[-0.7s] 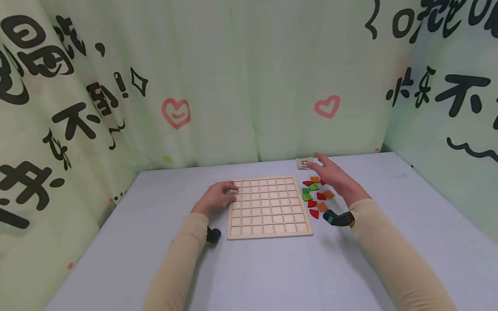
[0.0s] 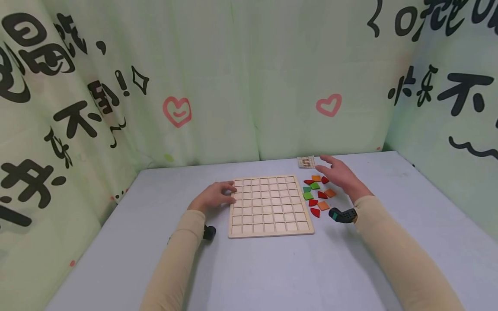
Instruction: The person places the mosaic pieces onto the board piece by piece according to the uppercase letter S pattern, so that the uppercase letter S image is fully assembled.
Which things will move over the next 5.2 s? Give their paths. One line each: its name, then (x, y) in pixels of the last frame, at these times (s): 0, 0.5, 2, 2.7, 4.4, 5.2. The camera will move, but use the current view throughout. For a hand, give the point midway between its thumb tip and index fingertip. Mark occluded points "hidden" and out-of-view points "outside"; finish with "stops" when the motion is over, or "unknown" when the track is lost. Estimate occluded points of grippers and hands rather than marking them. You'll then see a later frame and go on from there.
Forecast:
red quarter-circle mosaic piece: (324, 180) (324, 180) (324, 180) (324, 176) (256, 187) (256, 188)
right hand: (323, 163) (326, 177) (328, 180) (327, 176) (263, 186) (261, 186)

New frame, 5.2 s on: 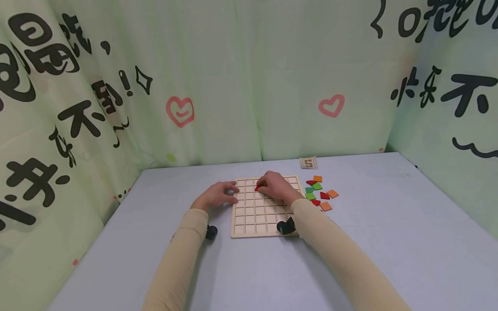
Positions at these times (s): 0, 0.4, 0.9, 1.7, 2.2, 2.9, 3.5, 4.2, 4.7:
right hand: (264, 187) (264, 187) (264, 187) (278, 179) (301, 173) (325, 176) (324, 177) (321, 175) (320, 176)

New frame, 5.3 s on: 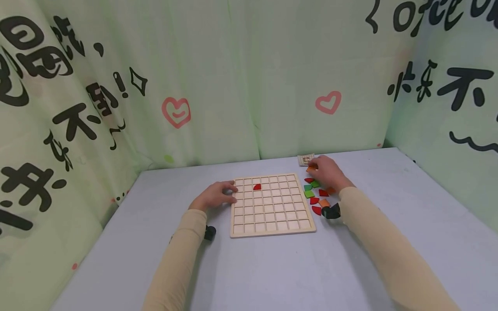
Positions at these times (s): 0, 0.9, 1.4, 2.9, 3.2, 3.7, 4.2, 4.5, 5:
orange square mosaic piece: (310, 168) (280, 180) (272, 185) (267, 186) stops
right hand: (313, 169) (284, 179) (276, 183) (271, 185) (271, 184) (270, 184) (270, 184) (272, 182) (294, 175)

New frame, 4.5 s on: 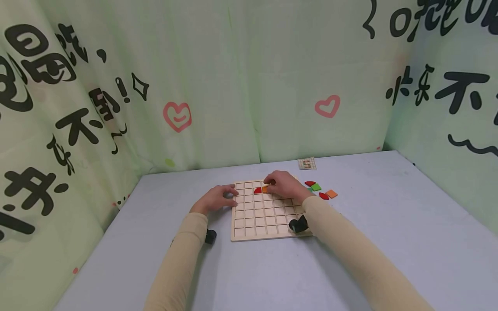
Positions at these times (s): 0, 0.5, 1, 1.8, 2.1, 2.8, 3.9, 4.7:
red quarter-circle mosaic piece: (310, 183) (310, 183) (310, 183) (309, 183) (309, 183) (308, 183) (299, 179) (281, 187)
right hand: (272, 185) (294, 178) (314, 179) (313, 181) (314, 180) (313, 183) (303, 182) (285, 188)

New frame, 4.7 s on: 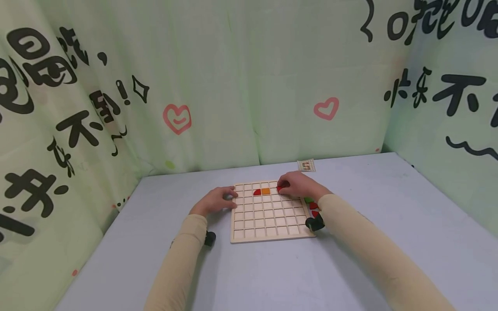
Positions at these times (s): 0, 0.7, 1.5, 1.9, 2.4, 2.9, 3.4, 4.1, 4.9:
right hand: (284, 189) (279, 190) (278, 190) (279, 190) (278, 189) (289, 183) (307, 183) (320, 188) (315, 184)

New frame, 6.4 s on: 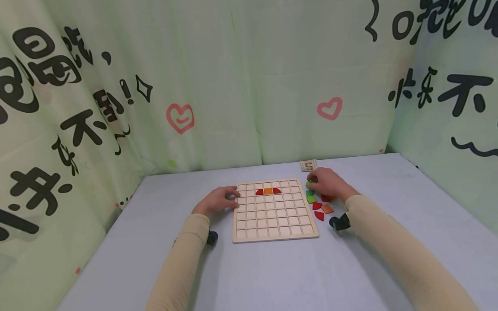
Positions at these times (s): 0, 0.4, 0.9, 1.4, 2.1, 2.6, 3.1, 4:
light green square mosaic piece: (310, 182) (298, 185) (279, 192) (266, 197) (261, 197) stops
right hand: (313, 183) (301, 185) (283, 192) (270, 196) (265, 197) (265, 197) (264, 198) (293, 186)

